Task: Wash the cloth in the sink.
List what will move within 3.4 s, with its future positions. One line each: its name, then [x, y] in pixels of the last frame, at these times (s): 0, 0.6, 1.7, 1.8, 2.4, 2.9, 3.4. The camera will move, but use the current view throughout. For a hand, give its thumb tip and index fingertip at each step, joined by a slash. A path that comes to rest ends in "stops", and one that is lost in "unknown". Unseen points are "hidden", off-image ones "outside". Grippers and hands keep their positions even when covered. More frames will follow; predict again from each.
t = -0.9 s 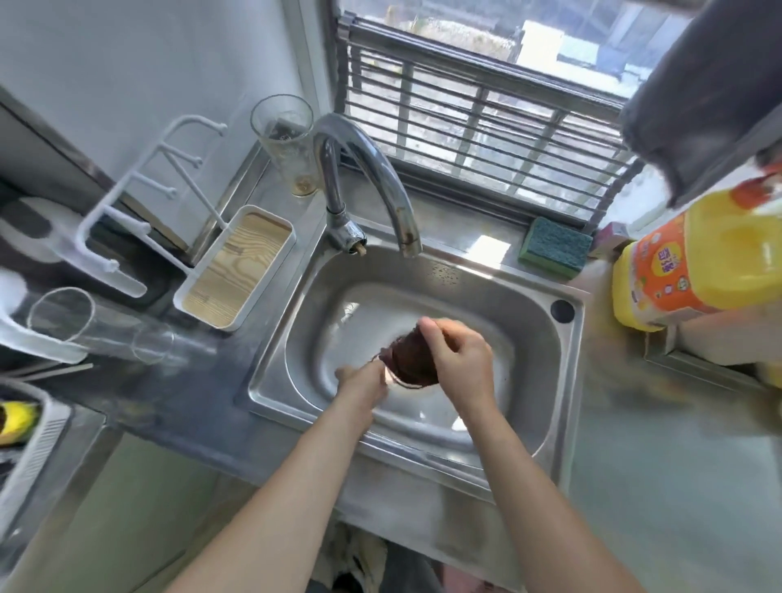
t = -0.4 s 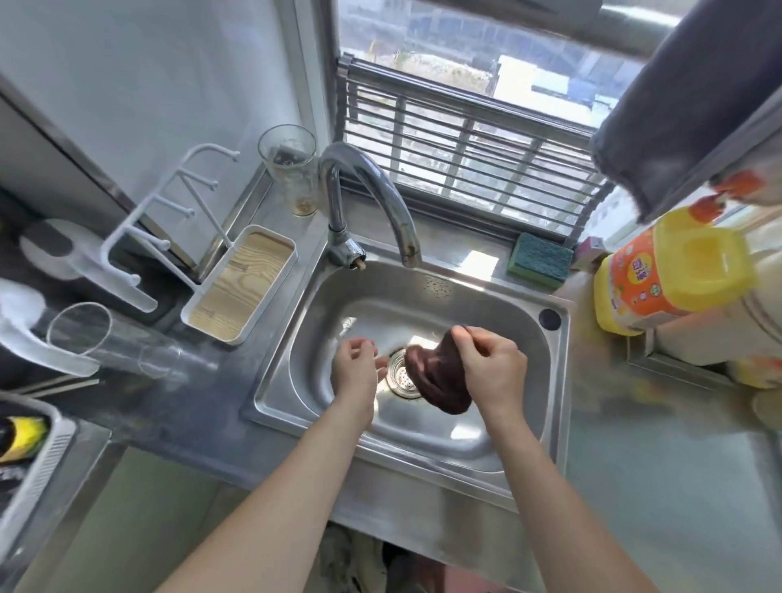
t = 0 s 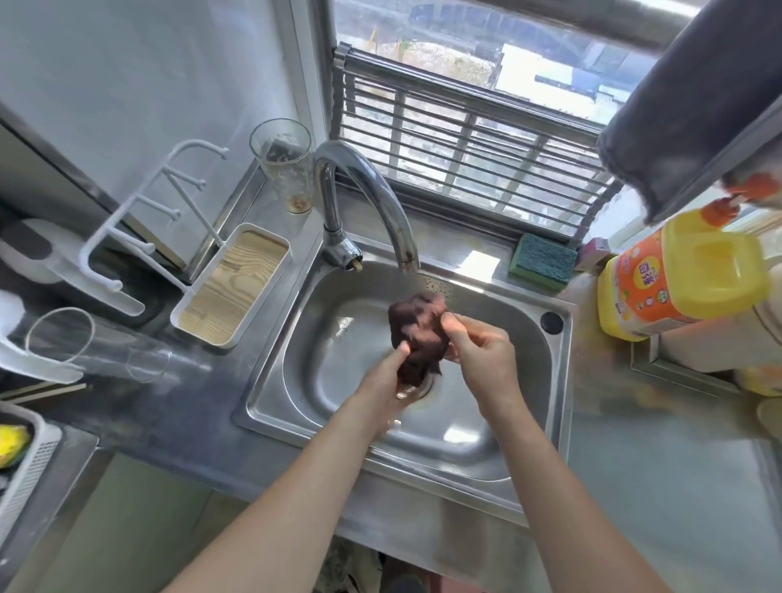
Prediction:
dark brown cloth: [418, 335] [417, 339] [426, 371] [425, 379] [437, 384] [478, 395] [486, 381]
left hand: [405, 343]/[423, 359] [354, 329]/[350, 320] [369, 336]/[354, 353] [399, 340]/[385, 354] [435, 332]/[439, 339] [460, 386]/[464, 353] [478, 349]/[475, 340]
right hand: [446, 316]/[434, 320] [506, 307]/[492, 329] [480, 362]/[491, 370] [455, 365]/[461, 368] [462, 343]/[445, 356] [445, 352]/[461, 346] [517, 370]/[519, 363]

